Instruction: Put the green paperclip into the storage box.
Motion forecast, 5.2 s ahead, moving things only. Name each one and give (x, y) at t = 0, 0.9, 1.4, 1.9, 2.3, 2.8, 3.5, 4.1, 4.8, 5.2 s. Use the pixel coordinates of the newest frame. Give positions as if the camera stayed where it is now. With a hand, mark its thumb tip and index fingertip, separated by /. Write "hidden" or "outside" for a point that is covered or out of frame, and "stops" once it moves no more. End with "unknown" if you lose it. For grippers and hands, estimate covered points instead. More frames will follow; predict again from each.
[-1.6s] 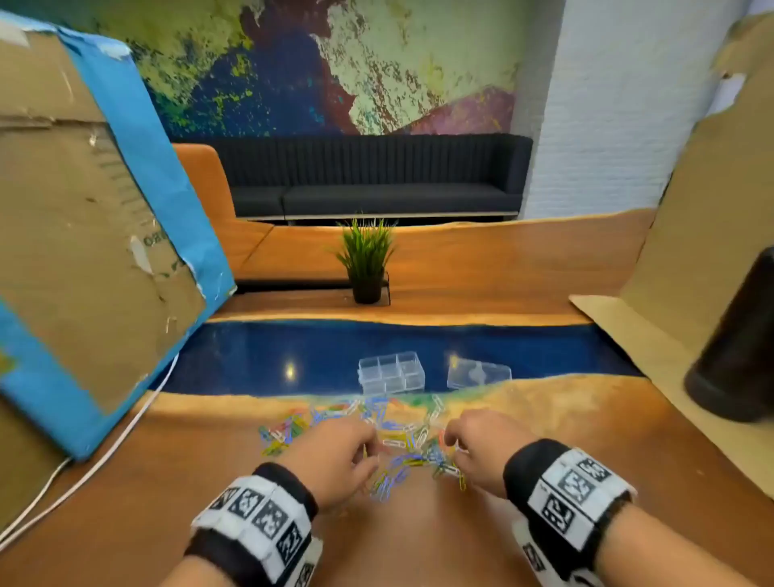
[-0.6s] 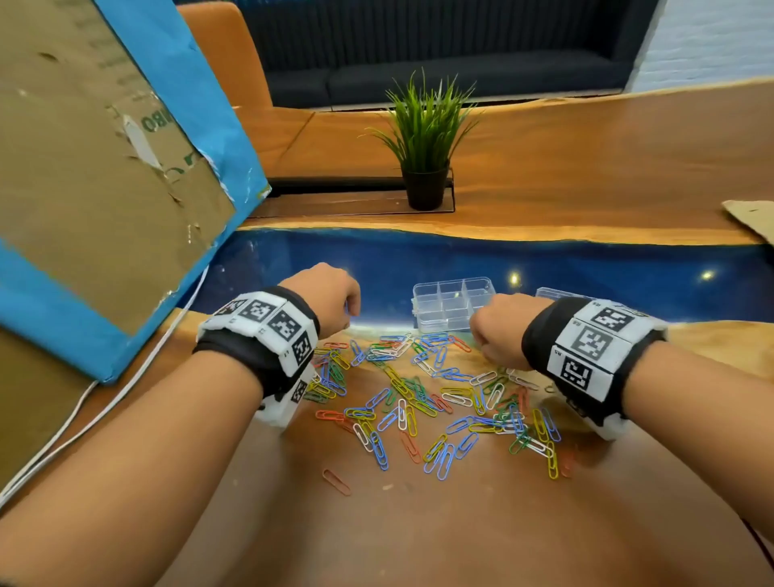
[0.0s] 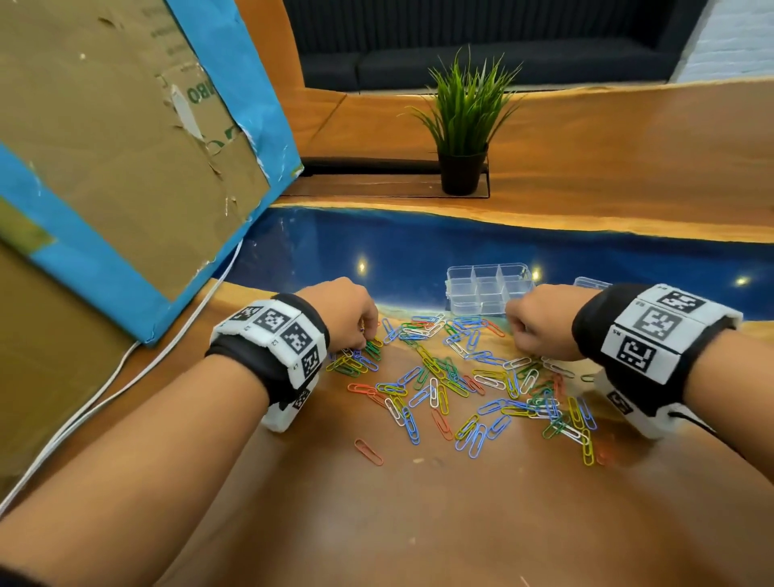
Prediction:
green paperclips: hidden hidden hidden hidden hidden (550, 322) (504, 330) (527, 291) (466, 301) (466, 301)
green paperclip: hidden (381, 353) (381, 353) (381, 353) (381, 353) (411, 355) (459, 359) (444, 302) hidden hidden
left hand: (366, 342)/(373, 340) (375, 334)/(375, 336) (385, 335)/(388, 335) (379, 323)/(374, 336) (378, 350)/(376, 340) (386, 344)/(377, 341) (461, 344)/(482, 358) (463, 287)/(467, 294) (475, 241)/(479, 256) (422, 289)/(425, 301)
right hand: (512, 327)/(522, 332) (533, 312)/(509, 319) (533, 311)/(545, 317) (521, 328)/(555, 325) (524, 326)/(530, 334) (537, 313)/(548, 317) (507, 317)/(506, 318) (499, 263)/(499, 273) (470, 253)/(468, 261) (480, 289)/(479, 300)

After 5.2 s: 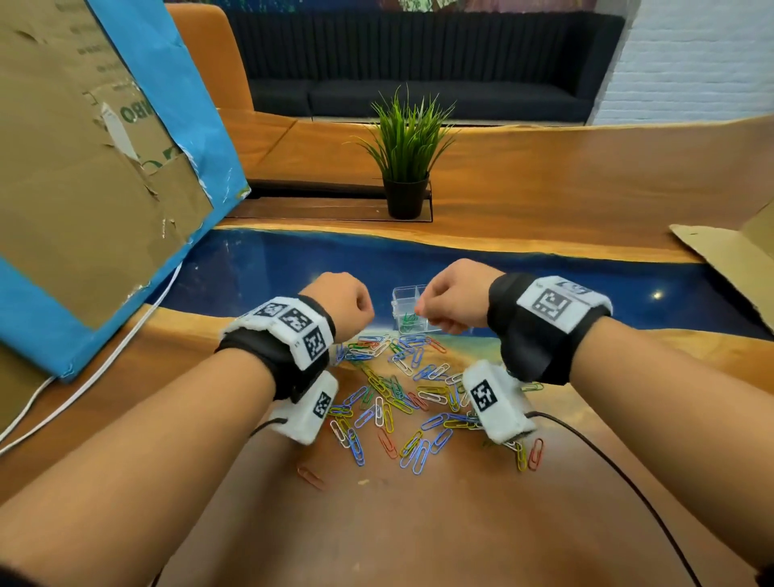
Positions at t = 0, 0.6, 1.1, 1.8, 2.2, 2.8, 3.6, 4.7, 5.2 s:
green paperclips: hidden hidden (406, 345) hidden hidden (422, 357) hidden (447, 298) (426, 307)
left hand: (367, 310)/(371, 322) (359, 350)/(352, 344) (351, 347)/(348, 351) (347, 343)/(362, 350) (360, 347)/(354, 352) (361, 371)/(360, 376) (358, 339)/(357, 329) (406, 281)/(416, 283) (404, 270)/(411, 279)
right hand: (421, 308)/(420, 319) (391, 345)/(402, 339) (403, 336)/(406, 338) (457, 335)/(442, 328) (388, 382)/(409, 377) (405, 347)/(405, 350) (386, 377)/(405, 371) (423, 282)/(423, 281) unknown

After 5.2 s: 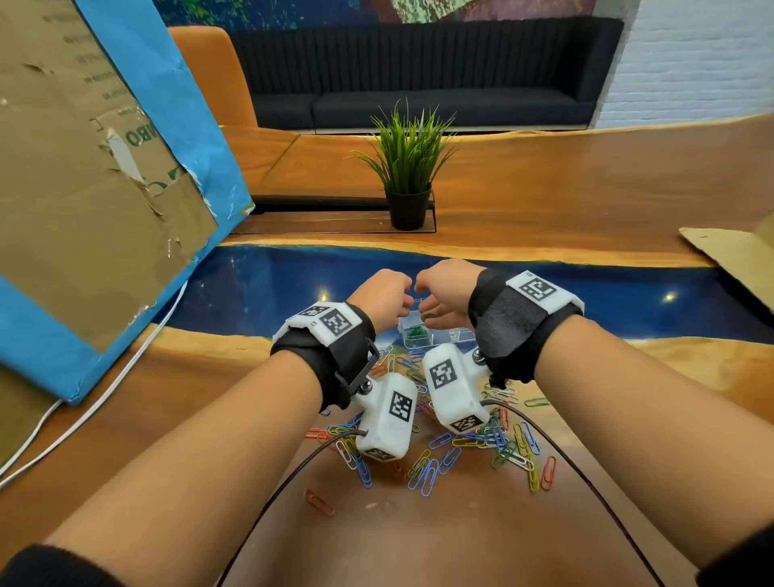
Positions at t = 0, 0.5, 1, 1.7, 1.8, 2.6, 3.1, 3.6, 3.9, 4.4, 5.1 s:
green paperclips: (431, 322) (409, 333) hidden hidden hidden hidden hidden hidden hidden hidden hidden
green paperclips: hidden hidden hidden hidden hidden hidden (338, 394) (392, 365) (424, 366) (421, 342) (418, 314)
green paperclip: hidden hidden hidden hidden hidden (288, 420) (296, 418) (275, 381) (290, 367) (315, 342) (348, 310)
left hand: (407, 285)/(414, 292) (399, 305)/(411, 310) (346, 379)/(343, 377) (291, 408)/(296, 409) (288, 405)/(294, 411) (265, 408)/(268, 415) (292, 409)/(290, 416) (263, 384)/(269, 377) (269, 350)/(270, 367) (281, 379)/(283, 380) (369, 322)/(366, 326)

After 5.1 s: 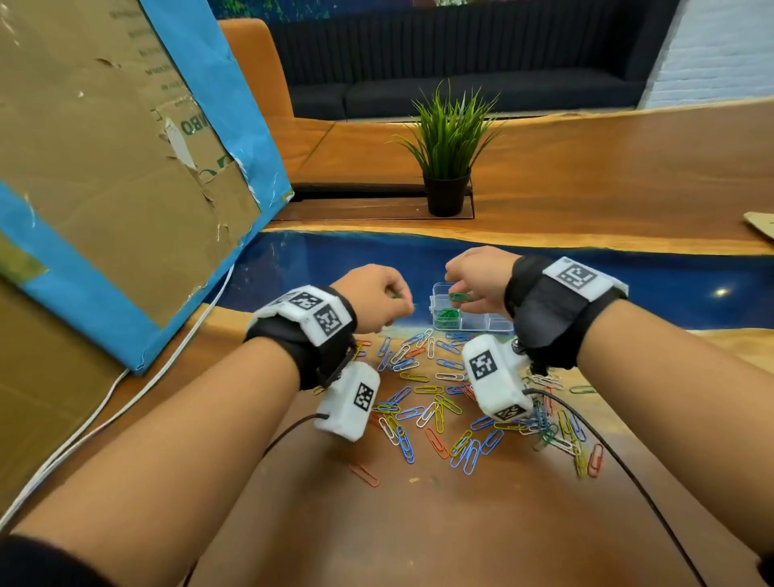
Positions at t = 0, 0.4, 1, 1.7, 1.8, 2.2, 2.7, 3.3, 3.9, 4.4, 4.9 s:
green paperclips: (458, 298) (450, 316) hidden hidden hidden hidden hidden hidden hidden hidden hidden
green paperclips: (582, 390) (582, 390) (582, 390) (582, 390) (582, 390) (582, 390) (576, 389) hidden hidden hidden (594, 372)
left hand: (411, 305)/(408, 307) (454, 290)/(461, 289) (445, 297)/(463, 300) (521, 363)/(509, 368) (525, 363)/(513, 366) (526, 370)/(540, 383) (509, 372)/(507, 372) (517, 367)/(528, 363) (536, 407)/(528, 400) (529, 407)/(523, 401) (530, 385)/(515, 382)
right hand: (443, 275)/(443, 271) (480, 281)/(475, 277) (513, 294)/(498, 287) (542, 358)/(520, 352) (541, 363)/(525, 355) (580, 353)/(574, 361) (583, 385)/(583, 390) (564, 398)/(556, 395) (554, 423)/(555, 425) (571, 380)/(545, 370) (564, 337)/(579, 360)

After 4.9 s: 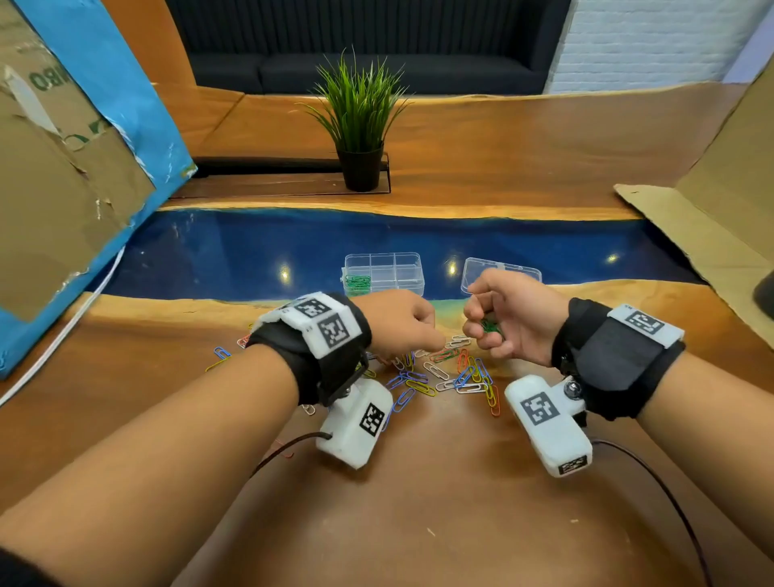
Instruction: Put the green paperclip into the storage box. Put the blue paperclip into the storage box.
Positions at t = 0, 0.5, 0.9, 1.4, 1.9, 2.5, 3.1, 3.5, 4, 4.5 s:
green paperclips: (490, 324) hidden hidden hidden hidden hidden hidden (354, 284) stops
left hand: (436, 342)/(422, 340) (367, 289)/(377, 286) (350, 291)/(364, 293) (311, 289)/(335, 285) (346, 272)/(384, 260) (340, 271)/(360, 266) (300, 384)/(301, 364) (301, 391)/(306, 370) (301, 382)/(306, 368) (287, 314)/(284, 319)
right hand: (464, 295)/(476, 313) (442, 358)/(448, 357) (443, 353)/(442, 348) (438, 341)/(439, 345) (439, 343)/(440, 344) (440, 348)/(441, 353) (382, 265)/(378, 274) (348, 263)/(352, 264) (350, 263)/(341, 272) (352, 321)/(353, 324)

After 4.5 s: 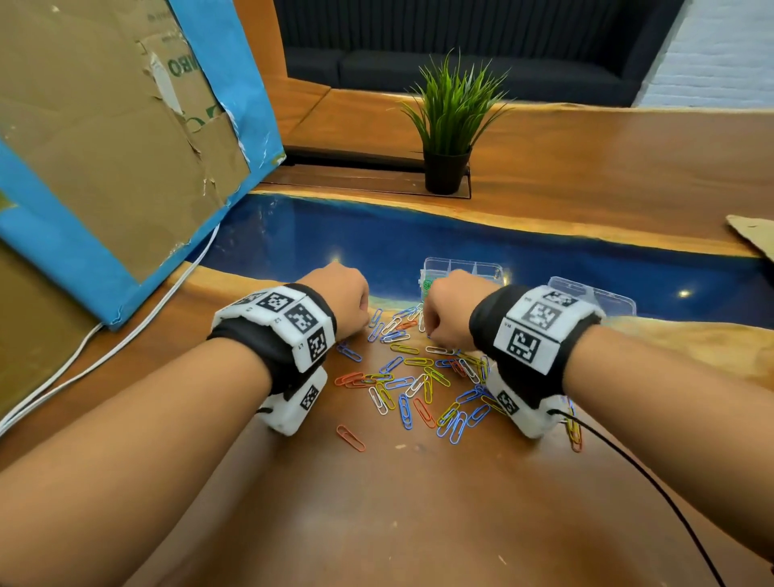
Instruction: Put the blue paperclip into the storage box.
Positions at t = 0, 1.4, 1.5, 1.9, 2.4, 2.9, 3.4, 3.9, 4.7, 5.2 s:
blue paperclips: hidden hidden hidden hidden (385, 335) (364, 336) (346, 337) (331, 333) (305, 326) (390, 286)
blue paperclips: hidden hidden hidden hidden hidden hidden (433, 320) hidden hidden (471, 275)
left hand: (367, 309)/(362, 314) (379, 302)/(382, 319) (385, 309)/(383, 328) (399, 367)/(388, 365) (397, 325)/(398, 328) (394, 315)/(373, 320) (358, 353)/(362, 344) (352, 320)/(339, 325) (316, 303)/(328, 309) (397, 274)/(407, 274)
right hand: (429, 325)/(428, 328) (447, 347)/(452, 351) (445, 367)/(448, 366) (440, 361)/(436, 362) (436, 360)/(459, 357) (442, 363)/(463, 364) (420, 302)/(415, 304) (373, 325)/(376, 321) (364, 295)/(357, 303) (459, 270)/(455, 278)

